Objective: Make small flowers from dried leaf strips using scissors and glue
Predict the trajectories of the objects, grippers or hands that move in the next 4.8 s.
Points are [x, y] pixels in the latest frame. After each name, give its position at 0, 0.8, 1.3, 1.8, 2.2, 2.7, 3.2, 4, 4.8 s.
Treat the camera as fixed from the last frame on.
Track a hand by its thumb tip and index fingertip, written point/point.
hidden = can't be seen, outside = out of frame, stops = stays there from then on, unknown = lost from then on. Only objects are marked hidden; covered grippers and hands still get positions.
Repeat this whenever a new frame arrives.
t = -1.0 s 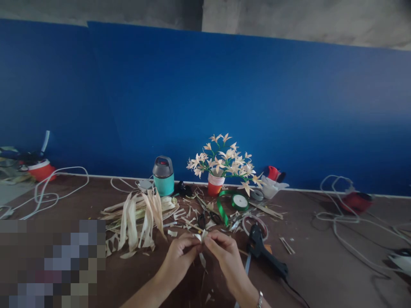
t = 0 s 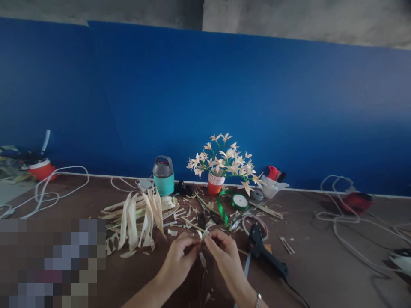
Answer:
left hand: [202, 243]/[207, 246] [203, 245]/[203, 247] [201, 245]/[205, 248] [200, 243]/[202, 251] [200, 244]/[203, 250] [197, 244]/[200, 246] [202, 246]/[204, 249] [201, 243]/[202, 248] [194, 238]/[196, 242]
right hand: [204, 236]/[206, 245] [206, 234]/[207, 245] [204, 235]/[205, 245] [202, 238]/[202, 239] [202, 238]/[202, 244] [203, 238]/[204, 245] [207, 239]/[210, 242] [208, 240]/[209, 242] [268, 256]/[265, 242]

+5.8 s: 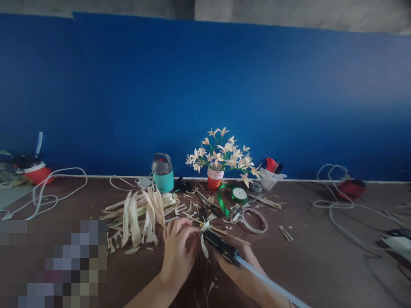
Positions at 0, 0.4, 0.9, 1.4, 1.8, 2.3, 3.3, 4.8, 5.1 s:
black hot glue gun: [222, 247] [222, 247] [223, 247] [224, 247] [239, 241] [245, 235] [260, 240] stops
small dried leaf flower on a thin stem: [205, 226] [206, 226] [206, 226] [206, 226] [204, 224] [206, 228] [217, 244] [213, 241] [216, 245]
left hand: [195, 234]/[199, 234] [197, 235]/[200, 234] [197, 236]/[200, 234] [198, 235]/[199, 234] [193, 230]/[196, 233] [199, 232]/[201, 237] [212, 247]/[211, 252] [205, 244]/[206, 246] [205, 247]/[208, 251]
right hand: [222, 252]/[213, 247] [220, 252]/[216, 251] [222, 252]/[218, 250] [224, 253]/[217, 251] [254, 257]/[241, 243] [258, 245]/[245, 231] [212, 255]/[215, 249] [216, 246]/[214, 239] [218, 236]/[223, 243]

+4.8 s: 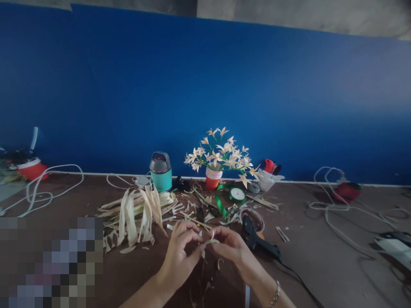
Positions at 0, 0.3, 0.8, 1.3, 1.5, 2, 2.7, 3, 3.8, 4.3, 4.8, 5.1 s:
black hot glue gun: [256, 240] [256, 240] [256, 240] [256, 240] [256, 240] [256, 240] [256, 240] [256, 240] [249, 233] [222, 240] [216, 247] [216, 247]
small dried leaf flower on a thin stem: [210, 240] [212, 245] [209, 239] [203, 236] [203, 236] [207, 238] [209, 238] [211, 235] [201, 221] stops
left hand: [201, 243]/[202, 246] [201, 247]/[205, 251] [198, 242]/[202, 247] [194, 238]/[198, 241] [194, 237]/[198, 240] [198, 240]/[202, 244] [202, 243]/[202, 246] [203, 244]/[206, 244] [198, 231]/[198, 234] [195, 226]/[195, 228] [198, 229]/[197, 232] [198, 229]/[197, 233]
right hand: [213, 246]/[211, 238] [215, 236]/[220, 243] [217, 233]/[216, 243] [209, 247]/[213, 254] [209, 244]/[212, 250] [216, 233]/[212, 237] [212, 233]/[217, 244] [215, 231]/[220, 243] [265, 248]/[256, 232] [215, 239]/[217, 244] [212, 249]/[212, 252] [211, 248]/[211, 249]

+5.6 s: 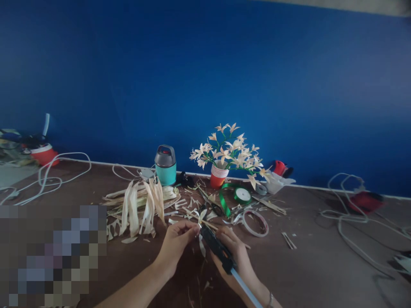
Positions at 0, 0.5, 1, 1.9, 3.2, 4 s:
black hot glue gun: [218, 248] [218, 249] [219, 249] [219, 249] [220, 249] [230, 262]
small dried leaf flower on a thin stem: [201, 219] [201, 220] [201, 220] [201, 220] [201, 220] [207, 226]
right hand: [213, 247]/[211, 248] [215, 248]/[211, 247] [217, 250]/[212, 248] [215, 249]/[213, 251] [214, 247]/[212, 248] [250, 264]/[233, 249]

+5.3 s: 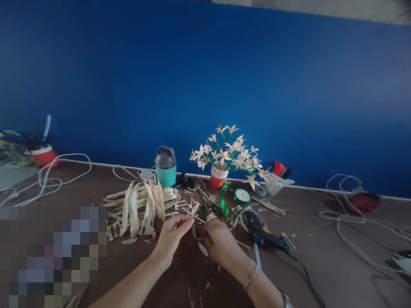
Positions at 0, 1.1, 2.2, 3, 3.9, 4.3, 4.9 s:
black hot glue gun: [262, 235] [262, 235] [262, 235] [253, 225] [228, 240] [215, 246] [215, 247]
small dried leaf flower on a thin stem: [194, 211] [202, 220] [202, 221] [199, 215] stops
dried leaf petal: [202, 238] [203, 218] [204, 219] hidden hidden hidden hidden
left hand: [195, 220]/[194, 223] [201, 228]/[199, 235] [204, 230]/[202, 235] [198, 224]/[198, 228] [196, 222]/[195, 229] [195, 222]/[195, 227] [197, 224]/[197, 231]
right hand: [209, 237]/[203, 236] [207, 222]/[206, 226] [208, 223]/[206, 226] [258, 230]/[250, 222] [224, 239]/[225, 242] [214, 250]/[208, 243] [212, 249]/[209, 246]

